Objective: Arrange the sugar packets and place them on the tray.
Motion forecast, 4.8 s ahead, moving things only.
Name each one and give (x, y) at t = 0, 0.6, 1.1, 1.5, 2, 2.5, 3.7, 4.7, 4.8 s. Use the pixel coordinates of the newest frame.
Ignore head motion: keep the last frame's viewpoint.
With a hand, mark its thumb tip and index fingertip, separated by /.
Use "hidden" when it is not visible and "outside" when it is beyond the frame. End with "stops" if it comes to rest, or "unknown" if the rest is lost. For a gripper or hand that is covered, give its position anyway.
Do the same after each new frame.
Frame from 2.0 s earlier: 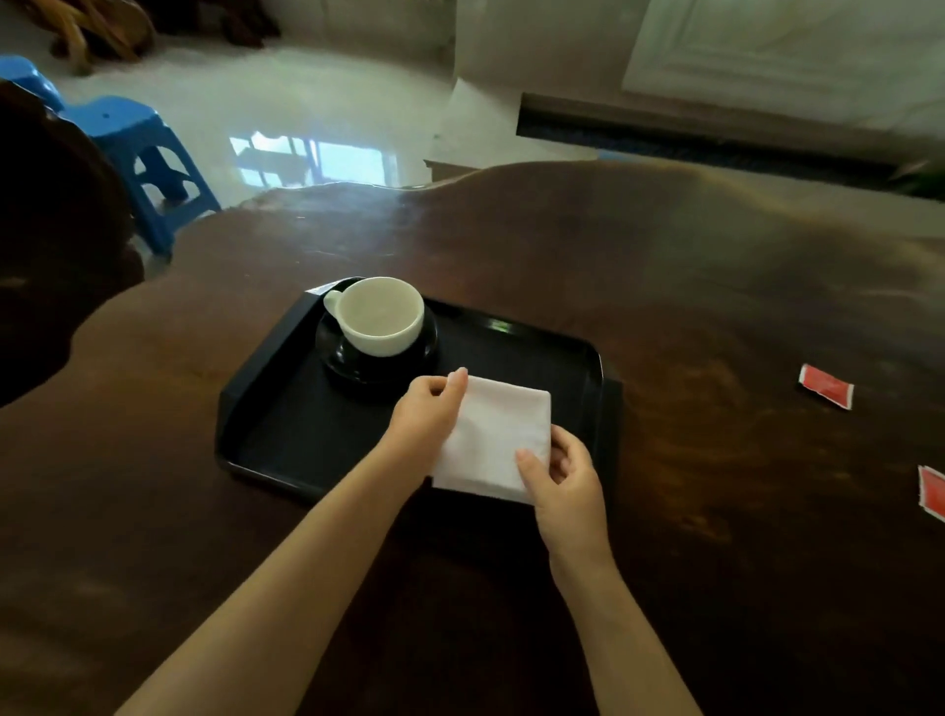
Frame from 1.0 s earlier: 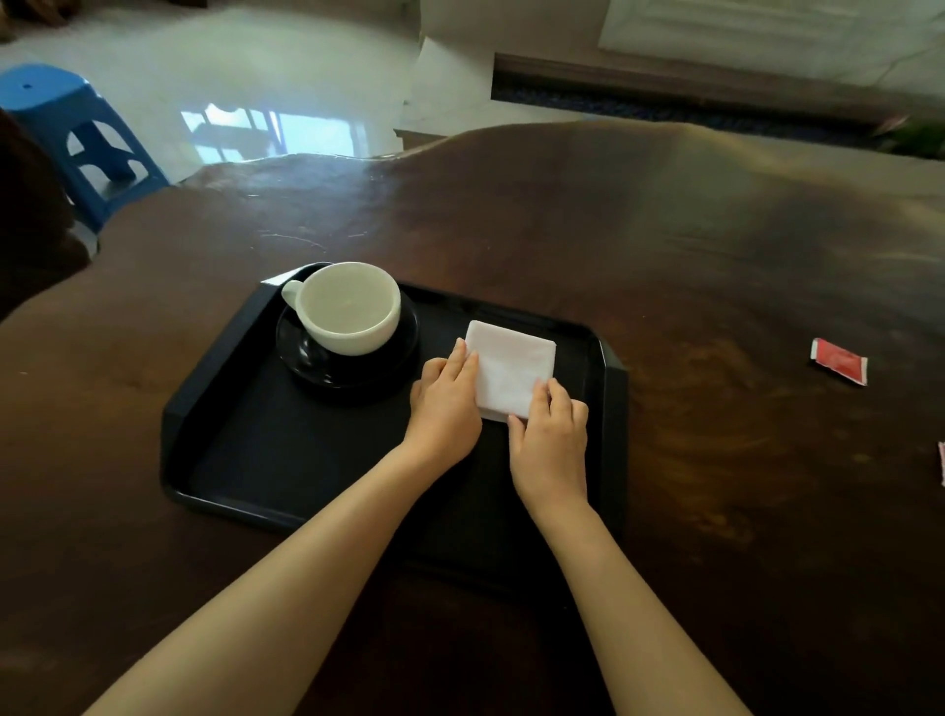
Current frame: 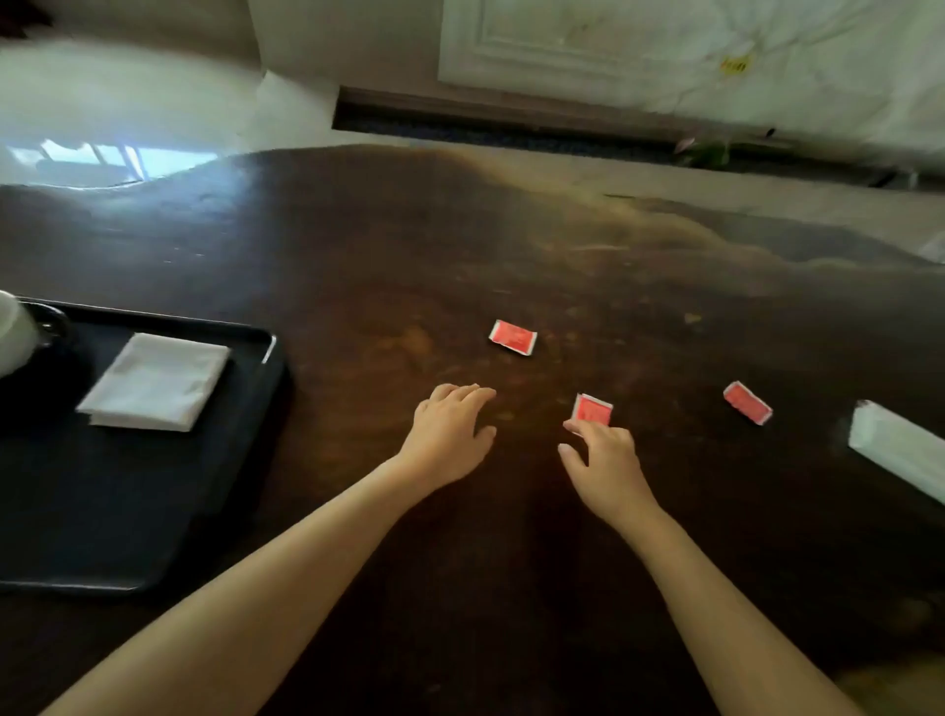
red sugar packet: (592, 412) (591, 421) (584, 404) (513, 414) (454, 442) (424, 451) (320, 514) outside outside
red sugar packet: (747, 402) (747, 402) (650, 400) (616, 414) (531, 423) (455, 466) (347, 524) outside outside
red sugar packet: (512, 337) (512, 337) (512, 337) (512, 337) (512, 337) (512, 337) (432, 467) outside outside
left hand: (494, 422)/(494, 381) (586, 419)/(566, 391) (587, 408)/(580, 384) (521, 415)/(499, 390) (440, 448)/(444, 428) (421, 442)/(440, 445) (337, 524)/(323, 502) outside outside
right hand: (560, 441)/(563, 417) (649, 425)/(649, 399) (652, 411)/(648, 394) (606, 423)/(620, 397) (534, 419)/(542, 399) (450, 446)/(442, 415) (446, 482)/(447, 475) outside (1, 645)/(5, 613)

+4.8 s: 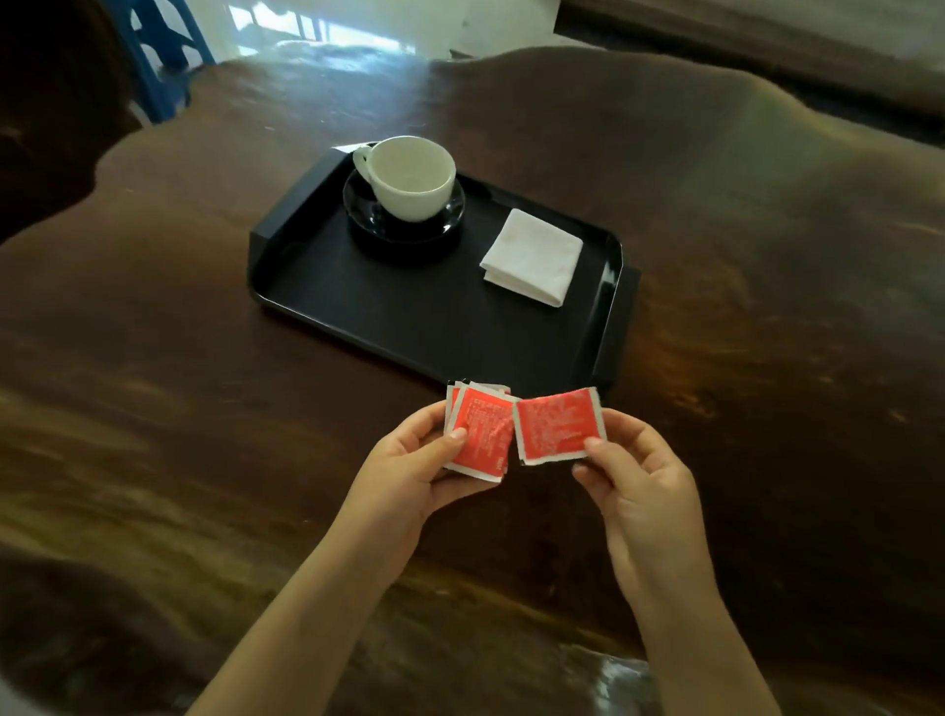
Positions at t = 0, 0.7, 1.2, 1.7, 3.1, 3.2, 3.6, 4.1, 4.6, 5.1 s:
red sugar packet: (456, 413) (516, 402) (504, 365) (429, 296) (412, 300) (416, 298) (420, 304) (417, 301) (392, 313) (394, 305)
red sugar packet: (483, 434) (547, 392) (496, 343) (454, 301) (429, 321) (430, 321) (439, 323) (436, 322) (430, 323) (427, 319)
red sugar packet: (558, 425) (542, 420) (502, 358) (469, 306) (464, 327) (463, 327) (467, 328) (465, 328) (462, 326) (456, 329)
left hand: (467, 429)/(474, 400) (555, 427)/(539, 391) (455, 364)/(465, 320) (420, 300)/(417, 283) (403, 295)/(417, 273) (405, 294)/(419, 271) (413, 300)/(425, 279) (410, 288)/(420, 268) (398, 304)/(391, 268) (398, 302)/(400, 257)
right hand: (589, 429)/(589, 408) (545, 432)/(535, 442) (525, 366)/(508, 360) (463, 292)/(455, 289) (481, 319)/(487, 305) (478, 320)/(486, 305) (477, 322)/(487, 303) (480, 320)/(494, 297) (431, 343)/(456, 290) (417, 340)/(456, 298)

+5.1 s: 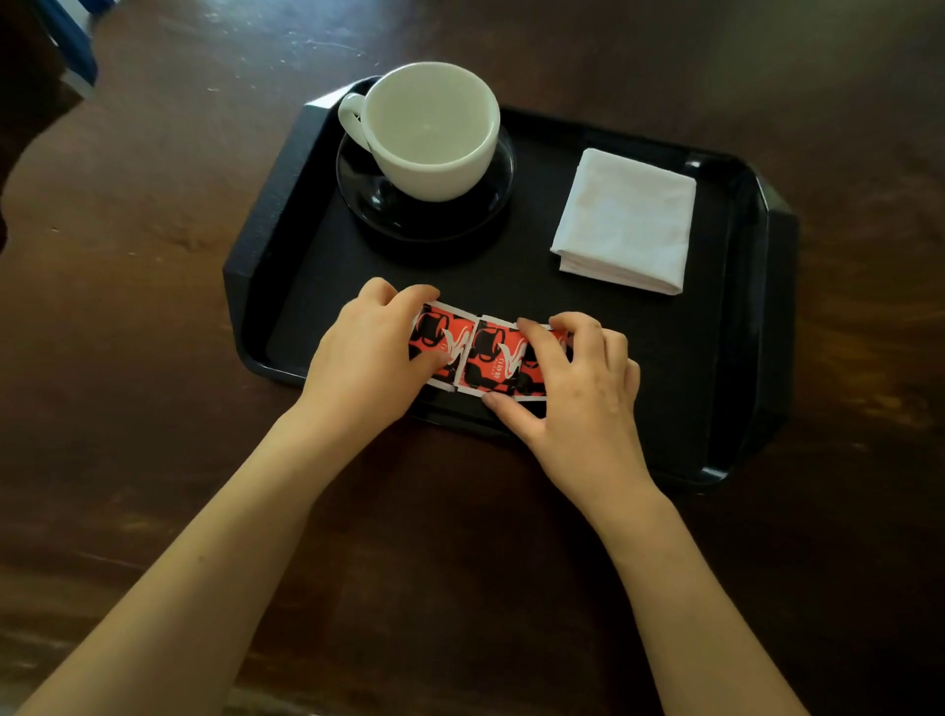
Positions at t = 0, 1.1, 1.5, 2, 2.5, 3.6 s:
left hand: (448, 338)/(436, 268) (436, 383)/(453, 299) (460, 389)/(479, 264) (468, 385)/(492, 287) (471, 388)/(494, 281) (409, 413)/(396, 403)
right hand: (485, 391)/(527, 314) (476, 379)/(521, 309) (509, 391)/(535, 293) (503, 389)/(542, 314) (505, 392)/(543, 315) (541, 443)/(560, 413)

